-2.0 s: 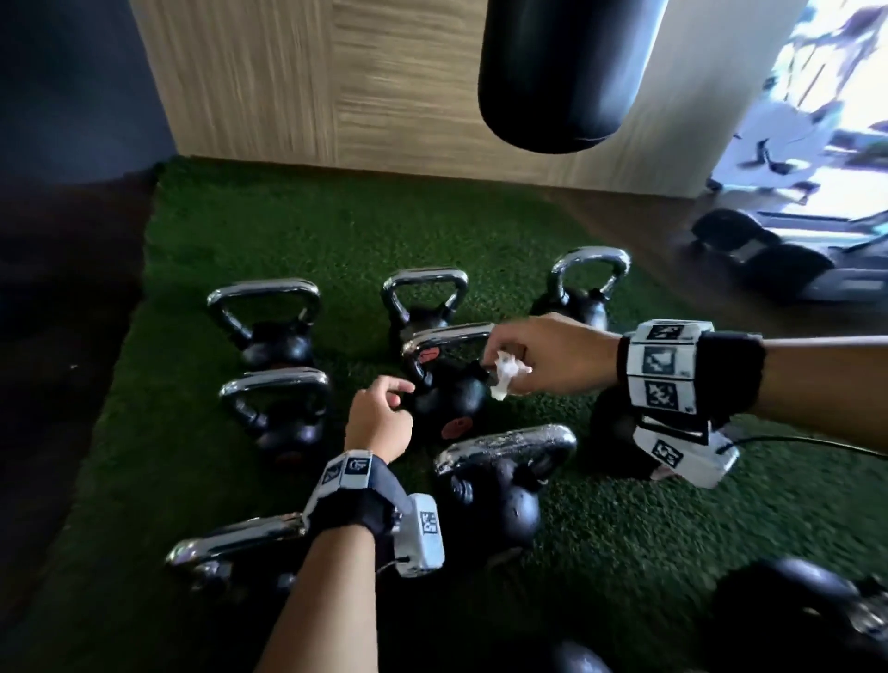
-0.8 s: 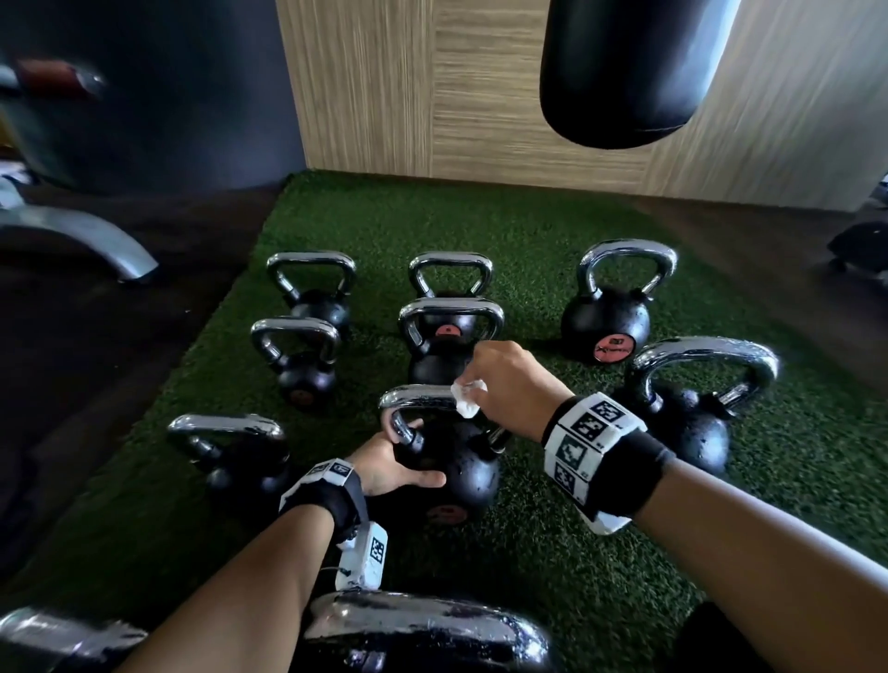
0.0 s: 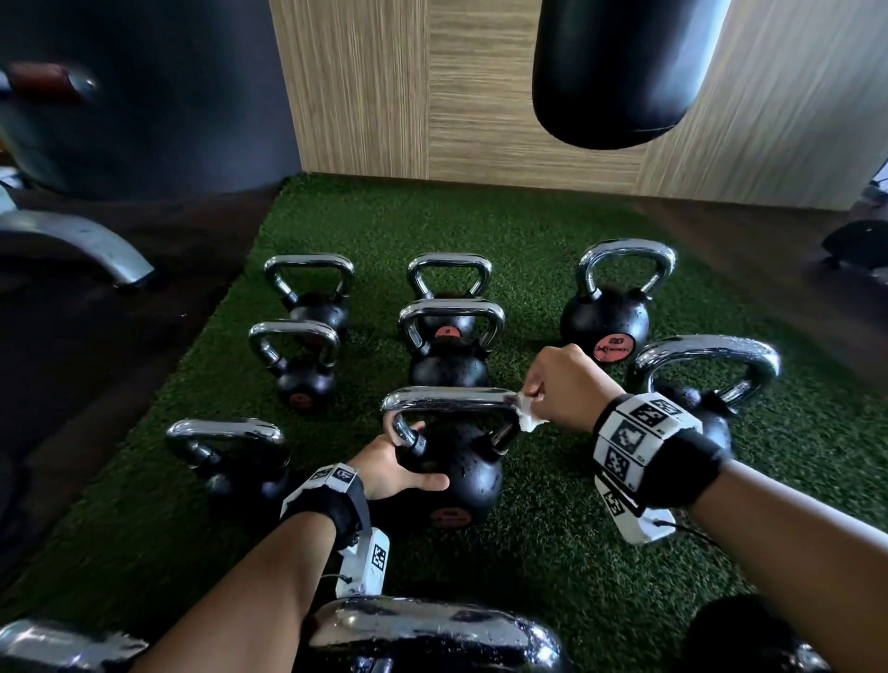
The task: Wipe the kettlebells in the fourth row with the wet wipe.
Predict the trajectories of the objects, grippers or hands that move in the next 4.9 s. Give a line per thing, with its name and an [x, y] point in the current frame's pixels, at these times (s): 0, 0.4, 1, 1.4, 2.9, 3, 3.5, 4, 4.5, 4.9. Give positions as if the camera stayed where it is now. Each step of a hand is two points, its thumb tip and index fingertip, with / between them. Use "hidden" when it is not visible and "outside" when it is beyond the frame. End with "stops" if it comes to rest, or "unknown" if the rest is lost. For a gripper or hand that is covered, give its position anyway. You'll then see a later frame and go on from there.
white wet wipe: [527, 412] [520, 441] [510, 350] [443, 351] [384, 405] [377, 422] [395, 455] [426, 419] [459, 405] [461, 385]
black kettlebell with chrome handle: [452, 458] [453, 456] [454, 456] [454, 456] [452, 457] [452, 457] [455, 456] [460, 453] [467, 449] [469, 448]
left hand: [446, 479]/[423, 424] [446, 478]/[422, 425] [380, 340]/[401, 320] [447, 330]/[459, 323] [377, 400]/[377, 389] [371, 418]/[373, 407] [394, 447]/[398, 439] [429, 404]/[424, 406] [462, 401]/[458, 402] [473, 368]/[469, 361]
right hand: [535, 404]/[526, 397] [534, 451]/[528, 440] [510, 356]/[513, 336] [447, 340]/[468, 315] [473, 456]/[488, 446] [474, 456]/[487, 446] [474, 462]/[482, 433] [505, 506]/[507, 496] [455, 458]/[474, 425] [455, 455]/[467, 422]

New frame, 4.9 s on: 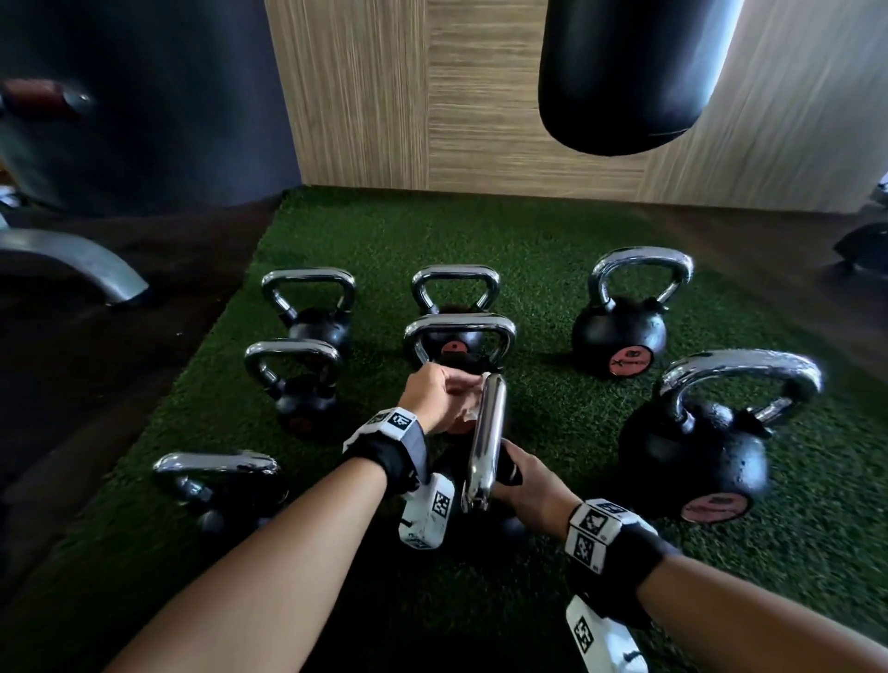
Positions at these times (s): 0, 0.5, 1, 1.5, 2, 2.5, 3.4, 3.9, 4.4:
white wet wipe: [473, 407] [476, 392] [451, 481] [449, 526] [432, 416] [470, 379] [507, 411] [513, 386] [510, 393]
black kettlebell with chrome handle: [483, 476] [482, 475] [481, 471] [482, 474] [488, 486] [488, 486] [499, 469] [497, 471] [496, 464]
left hand: [486, 389]/[481, 381] [473, 391]/[473, 378] [455, 467]/[462, 461] [450, 518]/[459, 502] [432, 415]/[427, 396] [452, 354]/[464, 370] [502, 551]/[492, 438] [501, 543]/[492, 448] [502, 533]/[496, 439]
right hand: [469, 485]/[480, 447] [469, 482]/[479, 452] [469, 482]/[482, 447] [470, 484]/[483, 448] [493, 383]/[487, 359] [466, 380]/[468, 352] [500, 414]/[507, 410] [507, 389]/[507, 379] [507, 401]/[504, 380]

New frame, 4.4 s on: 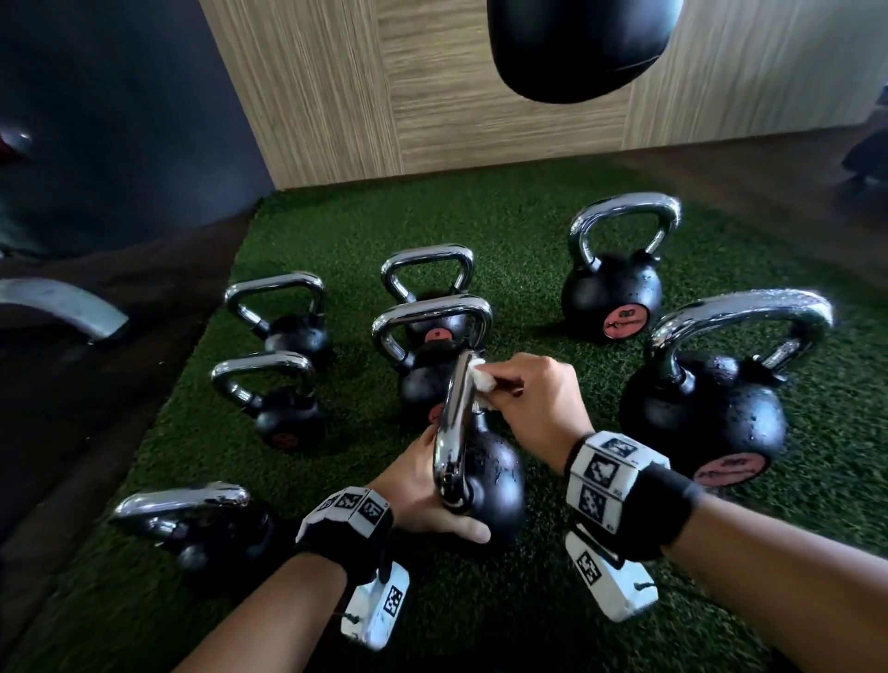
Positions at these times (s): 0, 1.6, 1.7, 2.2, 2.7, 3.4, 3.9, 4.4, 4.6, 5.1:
white wet wipe: [481, 380] [470, 479] [470, 479] [473, 439] [479, 400] [441, 413] [498, 389] [517, 436] [520, 454] [520, 491]
black kettlebell with chrome handle: [472, 461] [467, 473] [467, 474] [466, 469] [472, 466] [470, 465] [464, 471] [453, 484] [452, 490] [439, 487]
left hand: [492, 533]/[480, 429] [490, 552]/[484, 459] [495, 549]/[499, 478] [490, 547]/[491, 427] [482, 549]/[475, 426] [483, 552]/[470, 427] [485, 514]/[454, 418] [371, 470]/[443, 403] [382, 457]/[442, 405] [284, 518]/[338, 431]
right hand: [480, 389]/[474, 366] [473, 498]/[456, 494] [469, 503]/[446, 493] [452, 460]/[457, 450] [459, 412]/[478, 413] [463, 408]/[476, 417] [498, 391]/[490, 352] [512, 412]/[504, 411] [514, 424]/[522, 426] [518, 495]/[506, 469]

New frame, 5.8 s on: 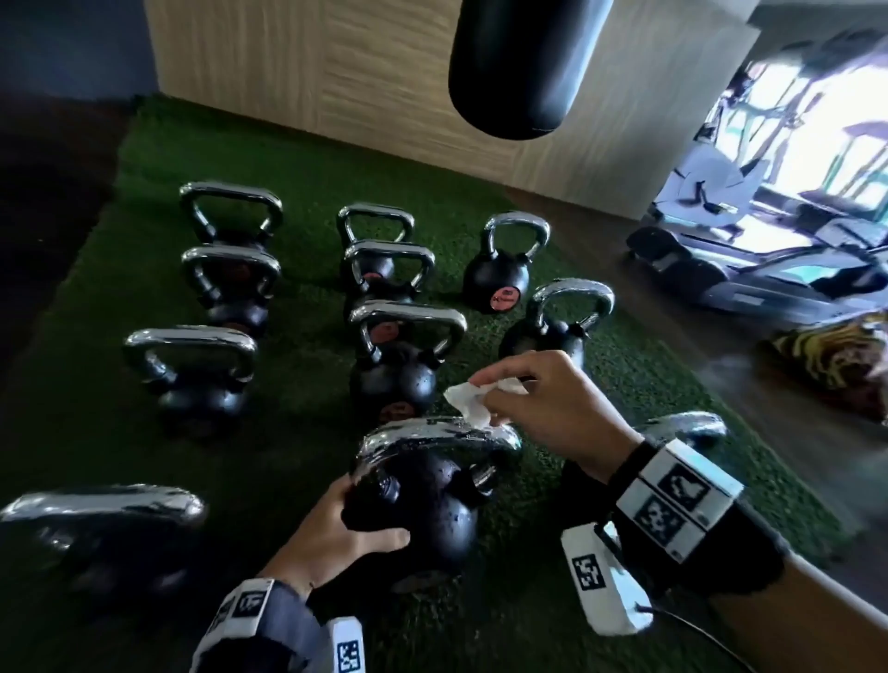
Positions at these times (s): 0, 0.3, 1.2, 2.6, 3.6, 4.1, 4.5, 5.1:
white wet wipe: [479, 400] [505, 436] [496, 439] [496, 484] [450, 431] [456, 423] [382, 442] [361, 492]
larger black kettlebell with chrome handle: [423, 502] [425, 499] [423, 497] [426, 500] [479, 522] [436, 505] [436, 501] [427, 502]
left hand: [404, 552]/[393, 491] [418, 469]/[402, 456] [411, 470]/[398, 454] [422, 471]/[355, 510] [437, 426]/[430, 395] [440, 427]/[446, 417] [374, 429]/[367, 416] [352, 495]/[350, 479]
right hand: [482, 397]/[470, 387] [512, 426]/[489, 416] [503, 422]/[482, 414] [491, 495]/[500, 477] [541, 453]/[558, 394] [466, 496]/[466, 468] [463, 490]/[476, 469] [460, 504]/[461, 468]

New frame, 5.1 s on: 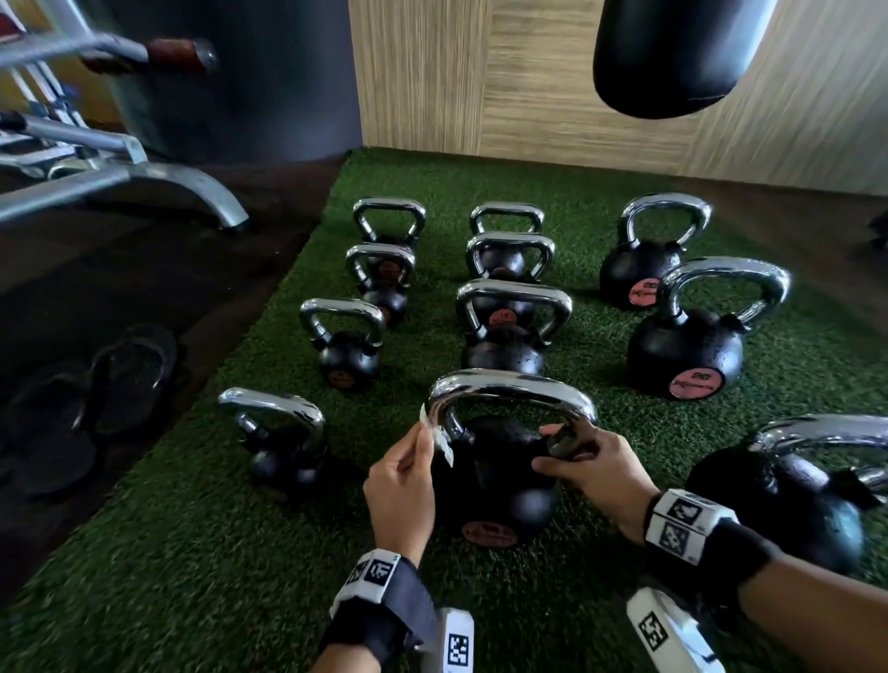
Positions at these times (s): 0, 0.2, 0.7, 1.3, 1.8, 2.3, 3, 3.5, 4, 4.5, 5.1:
white wet wipe: [436, 434] [436, 432] [497, 389] [505, 362] [513, 357] [504, 424] [495, 482] [455, 412] [512, 362] [551, 400] [534, 371]
larger black kettlebell with chrome handle: [499, 461] [498, 460] [504, 459] [513, 457] [508, 456] [506, 458] [508, 455] [511, 466] [511, 466] [520, 450] [526, 449]
left hand: [427, 434]/[429, 422] [441, 432]/[427, 420] [499, 384]/[496, 388] [503, 372]/[513, 362] [512, 354]/[511, 340] [507, 427]/[507, 414] [491, 491]/[500, 472] [440, 429]/[434, 406] [478, 495]/[472, 406] [531, 522]/[496, 422] [533, 510]/[492, 427]
right hand: [532, 470]/[539, 437] [547, 494]/[551, 462] [545, 501]/[531, 493] [516, 458]/[524, 420] [514, 457]/[522, 419] [518, 458]/[527, 418] [521, 462]/[529, 421] [467, 428]/[465, 386] [506, 378]/[510, 349] [549, 413]/[560, 400] [527, 376]/[530, 365]

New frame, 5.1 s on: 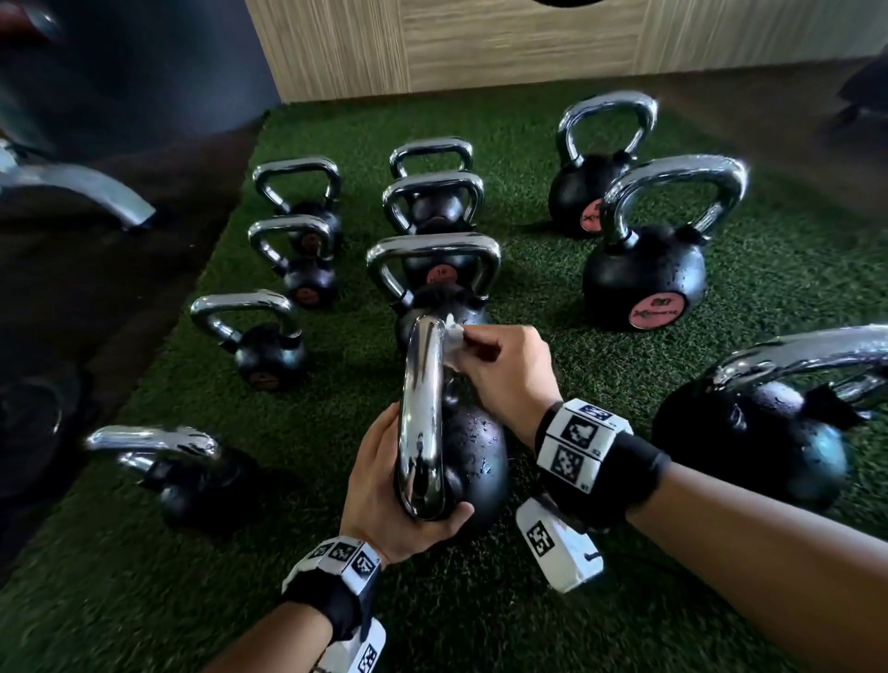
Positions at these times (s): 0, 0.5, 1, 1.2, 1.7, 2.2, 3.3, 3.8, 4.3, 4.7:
white wet wipe: [452, 340] [440, 331] [445, 432] [444, 463] [453, 482] hidden [406, 352] [406, 357] [412, 381] [464, 402]
left hand: [468, 505]/[412, 416] [468, 506]/[415, 416] [462, 500]/[421, 434] [465, 500]/[436, 428] [464, 499]/[431, 429] [461, 502]/[415, 449] [466, 501]/[413, 422] [474, 508]/[420, 413] [472, 500]/[415, 410] [420, 514]/[421, 397]
right hand: [444, 349]/[448, 333] [468, 357]/[437, 330] [454, 439]/[438, 410] [453, 478]/[451, 452] [456, 496]/[448, 480] [450, 457]/[432, 460] [430, 382]/[437, 366] [429, 357]/[457, 372] [433, 371]/[454, 390] [452, 393]/[454, 391]

